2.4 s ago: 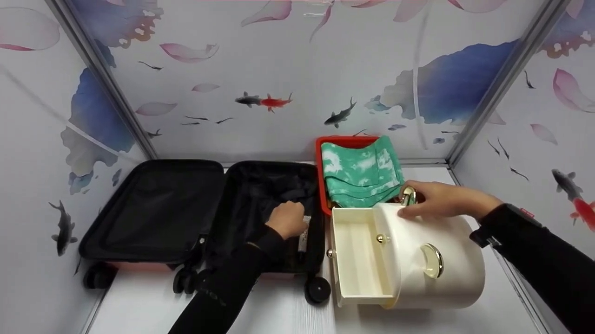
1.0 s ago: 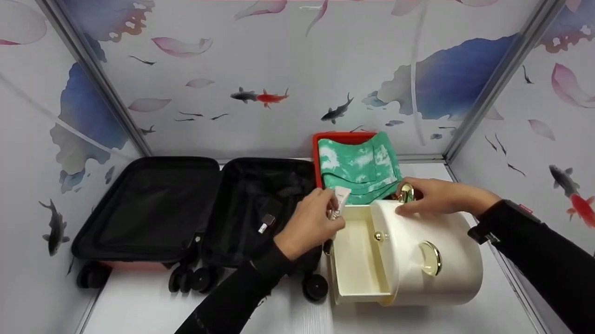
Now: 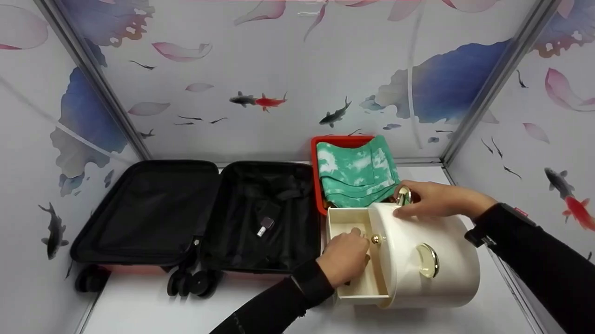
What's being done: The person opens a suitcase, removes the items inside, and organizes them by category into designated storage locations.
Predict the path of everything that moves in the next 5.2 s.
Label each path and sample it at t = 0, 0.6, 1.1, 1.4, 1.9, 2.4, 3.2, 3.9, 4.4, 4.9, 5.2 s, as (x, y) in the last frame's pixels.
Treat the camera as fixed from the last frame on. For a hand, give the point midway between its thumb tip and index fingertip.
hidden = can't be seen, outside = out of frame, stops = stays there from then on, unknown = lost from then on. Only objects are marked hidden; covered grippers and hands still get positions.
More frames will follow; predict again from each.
cream middle drawer with gold knob: (357, 255) (357, 255) (356, 255) (357, 254) (368, 256) stops
cream bottom drawer with gold knob: hidden hidden hidden hidden hidden hidden (367, 266) (369, 266) (358, 265) stops
beige cosmetic tube with black cap: (354, 243) (357, 256) (357, 256) (357, 256) (357, 256) hidden hidden hidden hidden hidden hidden
left hand: (367, 251) (332, 227) (330, 252) (337, 253) (362, 255) (377, 255) (368, 267) (363, 267) (344, 270) (333, 268) (328, 253)

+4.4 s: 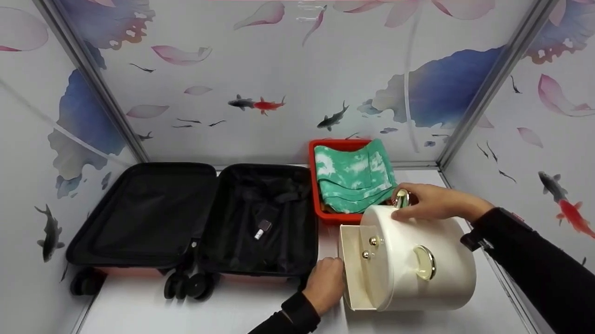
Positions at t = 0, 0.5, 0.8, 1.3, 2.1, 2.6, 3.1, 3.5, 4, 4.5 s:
small dark bottle with white cap: (262, 228) (262, 228) (262, 228) (265, 224) (269, 218) (332, 227) (338, 242) (342, 254) (348, 268) (348, 268)
left hand: (342, 273) (330, 271) (326, 255) (275, 216) (277, 218) (337, 231) (353, 268) (353, 263) (330, 248) (329, 268)

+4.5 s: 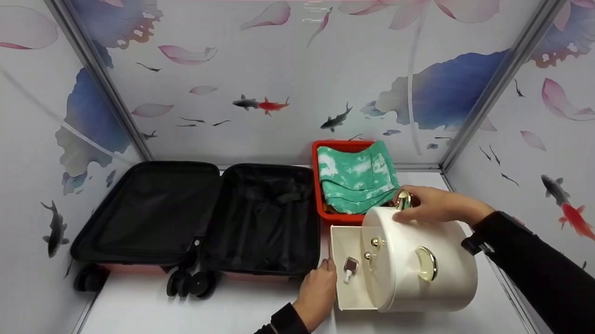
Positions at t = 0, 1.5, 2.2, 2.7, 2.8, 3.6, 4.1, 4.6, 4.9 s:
cream cosmetic case with gold handles: (420, 259) (420, 259) (419, 260) (418, 259) (419, 259) (440, 259) (450, 249) (454, 234) (457, 221)
cream bottom drawer with gold knob: (352, 268) (366, 273) stops
left hand: (331, 268) (364, 269) (285, 261) (272, 274) stops
right hand: (398, 213) (397, 211) (399, 212) (403, 208) (405, 208) (428, 205) (442, 202) (449, 193) (449, 185)

